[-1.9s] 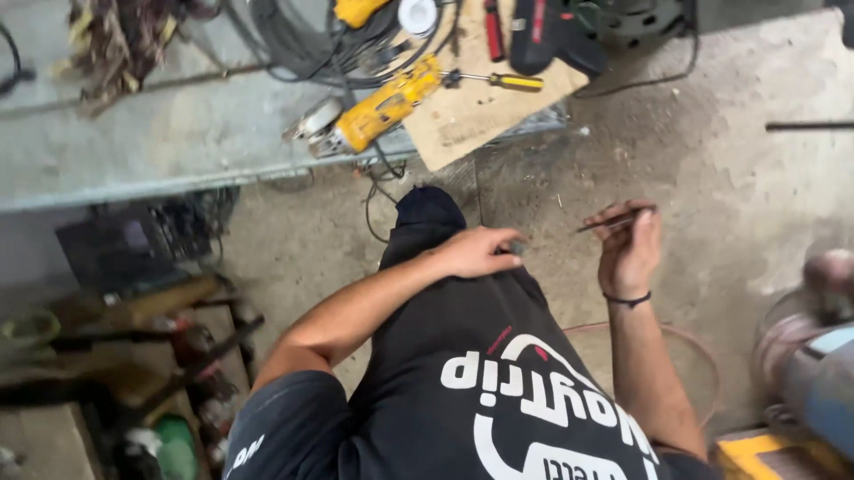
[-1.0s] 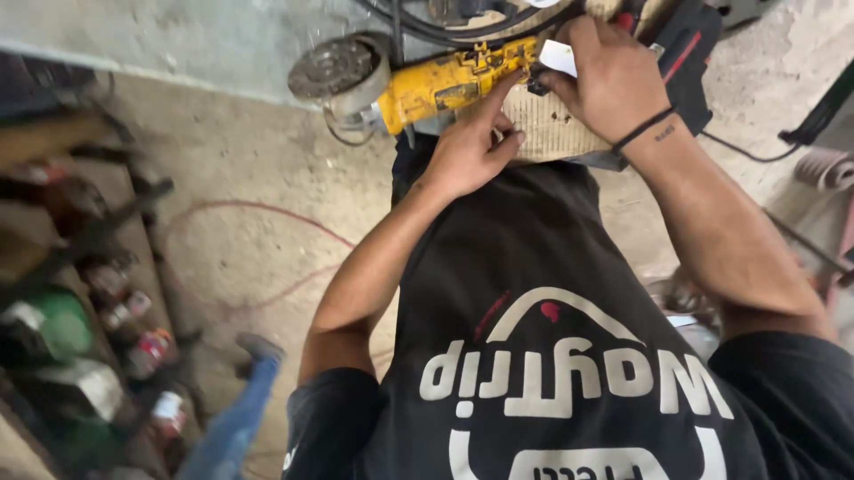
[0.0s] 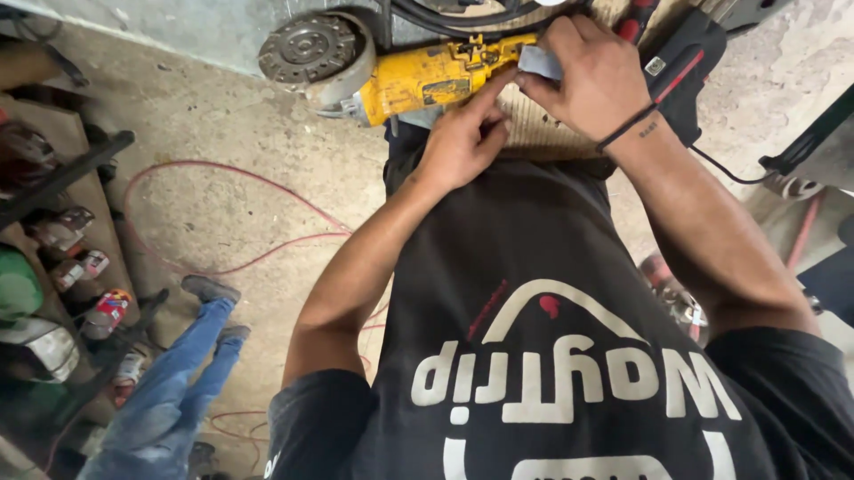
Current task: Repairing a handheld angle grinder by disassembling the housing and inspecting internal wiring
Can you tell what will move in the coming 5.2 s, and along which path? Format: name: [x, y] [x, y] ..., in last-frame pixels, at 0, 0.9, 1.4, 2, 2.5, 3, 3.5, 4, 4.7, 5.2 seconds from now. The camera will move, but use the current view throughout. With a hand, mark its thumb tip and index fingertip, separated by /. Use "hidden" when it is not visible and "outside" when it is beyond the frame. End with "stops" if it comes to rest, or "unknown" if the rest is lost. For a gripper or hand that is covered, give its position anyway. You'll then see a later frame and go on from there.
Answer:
flat metal blade: [539, 61] [538, 65] [549, 52] [528, 65] [554, 50] [541, 62] [538, 65] [558, 55] [519, 75] [530, 83]
left hand: [501, 126]/[512, 67] [496, 105]/[507, 65] [493, 102]/[508, 67] [491, 101]/[506, 67] [488, 103]/[507, 70] [489, 98]/[507, 69] [493, 101]/[507, 67] [488, 100]/[508, 71] stops
right hand: [520, 78]/[552, 46] [523, 75]/[546, 54] [521, 82]/[559, 41] [513, 76]/[540, 53] [536, 72]/[560, 37] [528, 80]/[545, 50] [520, 79]/[543, 50] [533, 86]/[554, 48] [522, 78]/[533, 48] unknown

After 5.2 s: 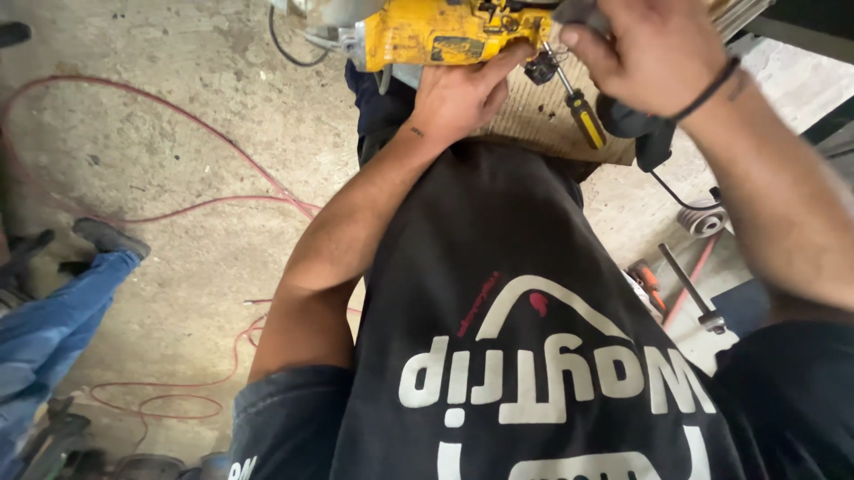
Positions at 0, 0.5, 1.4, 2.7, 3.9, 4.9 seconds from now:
left hand: [494, 69]/[529, 44] [502, 81]/[531, 46] [519, 91]/[538, 50] [517, 91]/[538, 53] [532, 87]/[542, 51] [530, 87]/[539, 51]

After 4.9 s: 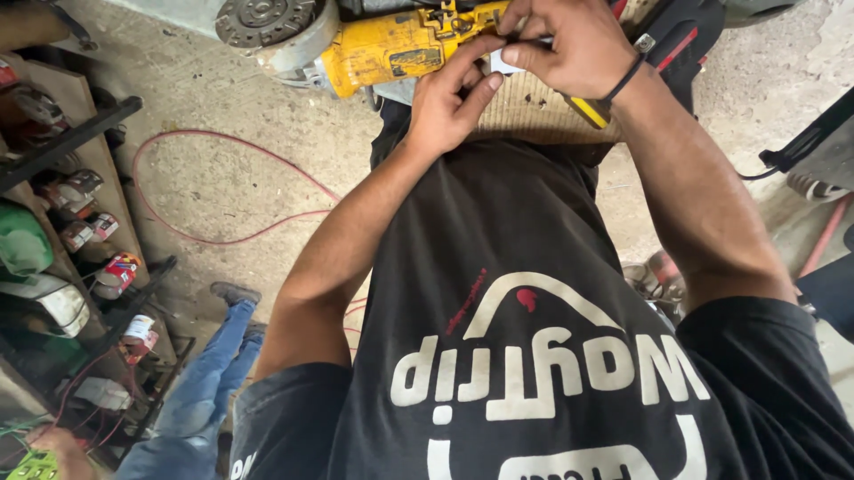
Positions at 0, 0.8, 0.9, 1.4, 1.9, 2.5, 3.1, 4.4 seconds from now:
flat metal blade: [506, 60] [507, 60] [506, 61] [507, 60] [555, 79] [555, 81] [516, 60] [538, 31]
left hand: [496, 78]/[496, 41] [497, 77]/[496, 39] [497, 78]/[497, 40] [498, 76]/[497, 40] [491, 85]/[499, 55] [485, 84]/[497, 53] [488, 65]/[492, 53] [483, 64]/[489, 46]
right hand: [507, 54]/[508, 29] [507, 52]/[513, 29] [507, 54]/[513, 30] [508, 49]/[515, 30] [536, 98]/[561, 57] [544, 95]/[555, 73] [500, 62]/[523, 37] [545, 36]/[568, 33]

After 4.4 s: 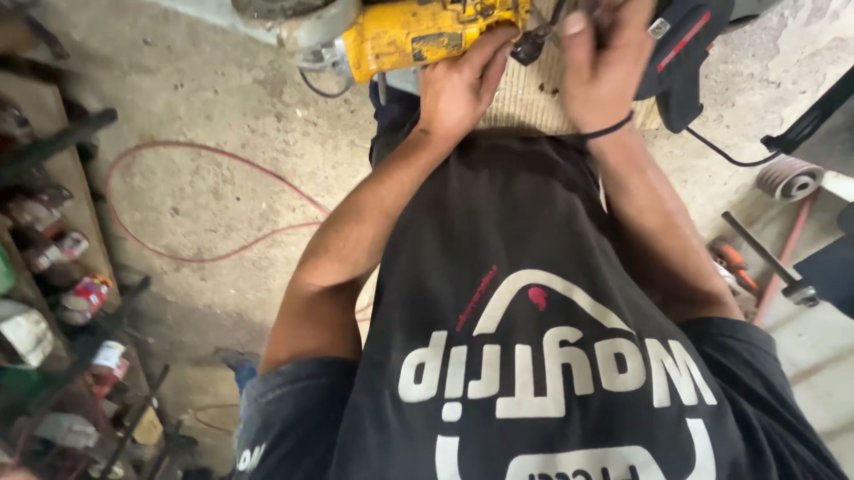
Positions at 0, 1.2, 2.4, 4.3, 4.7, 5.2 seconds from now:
flat metal blade: [566, 13] hidden hidden hidden [542, 2] outside
yellow angle grinder: [398, 35] [391, 39] [398, 35] [408, 29] [468, 28] [514, 7]
left hand: [504, 51]/[512, 32] [487, 100]/[500, 25] [475, 100]/[509, 29] [503, 73]/[515, 18] [521, 35]/[515, 16] [520, 31]/[525, 29]
right hand: [574, 17]/[595, 15] [521, 34]/[540, 63] [575, 51]/[573, 95] unknown

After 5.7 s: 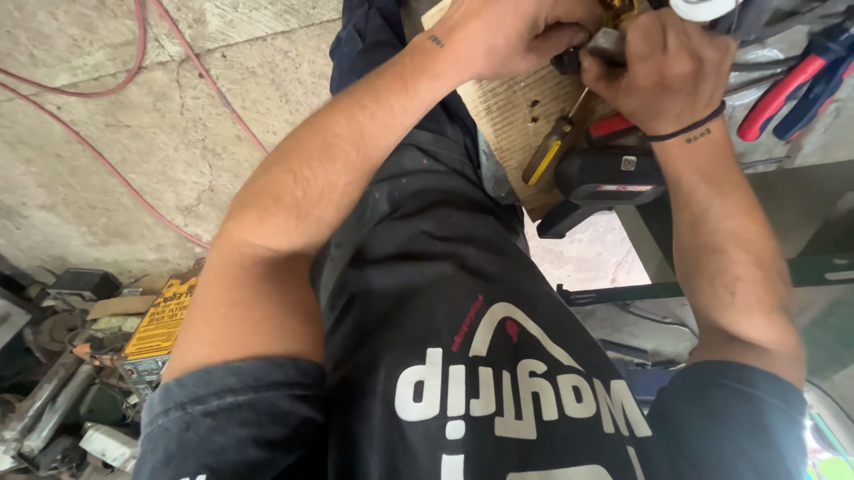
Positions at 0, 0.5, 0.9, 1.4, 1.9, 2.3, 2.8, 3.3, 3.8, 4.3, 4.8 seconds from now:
yellow angle grinder: [607, 7] [598, 3] outside outside outside [603, 2] outside outside outside stops
right hand: [586, 47]/[641, 41] [578, 69]/[645, 37] [583, 59]/[638, 32] [581, 59]/[639, 47] [576, 67]/[637, 33] [580, 57]/[639, 38] [573, 79]/[639, 49] [571, 71]/[631, 34] [579, 52]/[632, 37] [588, 65]/[645, 56] [578, 56]/[634, 44]

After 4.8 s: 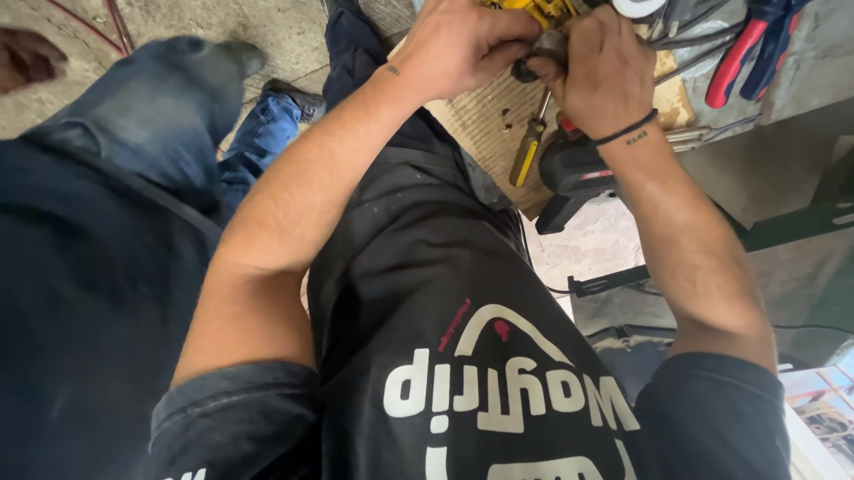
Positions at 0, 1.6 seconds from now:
yellow angle grinder: [527, 5] outside
left hand: [520, 46]/[526, 44] [489, 81]/[492, 73]
right hand: [531, 61]/[581, 40] [653, 111]/[677, 111]

